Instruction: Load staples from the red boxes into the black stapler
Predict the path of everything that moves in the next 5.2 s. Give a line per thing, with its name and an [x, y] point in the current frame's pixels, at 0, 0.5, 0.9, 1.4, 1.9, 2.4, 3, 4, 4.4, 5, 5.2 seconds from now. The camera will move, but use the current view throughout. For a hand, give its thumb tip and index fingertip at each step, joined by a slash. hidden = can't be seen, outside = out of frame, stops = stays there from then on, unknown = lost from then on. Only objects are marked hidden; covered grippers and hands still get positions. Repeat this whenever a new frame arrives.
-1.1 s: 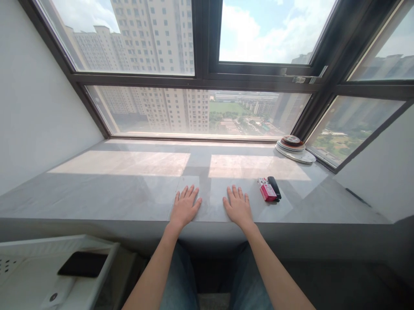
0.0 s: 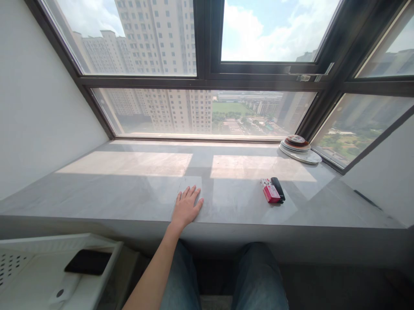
black stapler: [278, 189] [278, 189] [278, 189] [228, 190] [229, 194] [228, 194] [227, 196] [223, 197] stops
red staple box: [272, 192] [272, 192] [272, 192] [221, 193] [192, 193] [172, 187] [170, 202] stops
red staple box: hidden hidden hidden hidden hidden [198, 200] [198, 200] [198, 200] [206, 208] [197, 205] [195, 203]
small white patterned box: [265, 183] [265, 183] [265, 183] [220, 183] [202, 186] [202, 186] [206, 184] stops
left hand: [201, 200]/[201, 190] [201, 200]/[201, 190] [201, 199]/[201, 190] [207, 191]/[202, 186] [197, 194]/[191, 185] [177, 187]/[172, 180] [204, 199]/[202, 186] [209, 214]/[210, 202] [206, 216]/[204, 209] [207, 213]/[204, 205] [206, 213]/[204, 206]

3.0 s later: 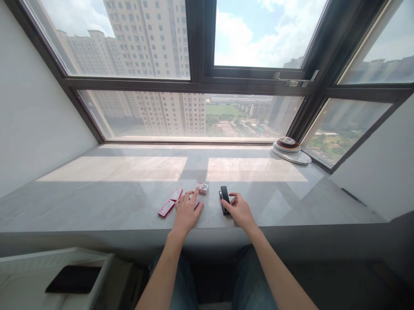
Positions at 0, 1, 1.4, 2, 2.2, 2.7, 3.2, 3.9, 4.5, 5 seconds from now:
black stapler: [224, 200] [221, 201] [221, 200] [221, 200] [221, 200] [221, 200] [221, 200] [206, 198] [209, 200] [221, 197]
red staple box: [198, 209] [198, 209] [206, 217] [197, 214] [194, 212] [181, 217] [201, 216] [204, 217] [172, 214] [173, 207]
left hand: [201, 204]/[199, 191] [206, 219]/[208, 206] [204, 222]/[201, 214] [204, 218]/[201, 210] [204, 218]/[201, 211] [203, 219]/[199, 213] [212, 221]/[210, 207] [215, 216]/[207, 212] [185, 214]/[180, 213] [185, 207]/[182, 195]
right hand: [225, 201]/[229, 197] [242, 190]/[236, 192] [223, 209]/[222, 215] [211, 205]/[210, 204] [205, 202]/[206, 202] [207, 214]/[207, 216] [223, 210]/[225, 216] [202, 202]/[206, 197] [206, 199]/[207, 196] [217, 192]/[220, 192]

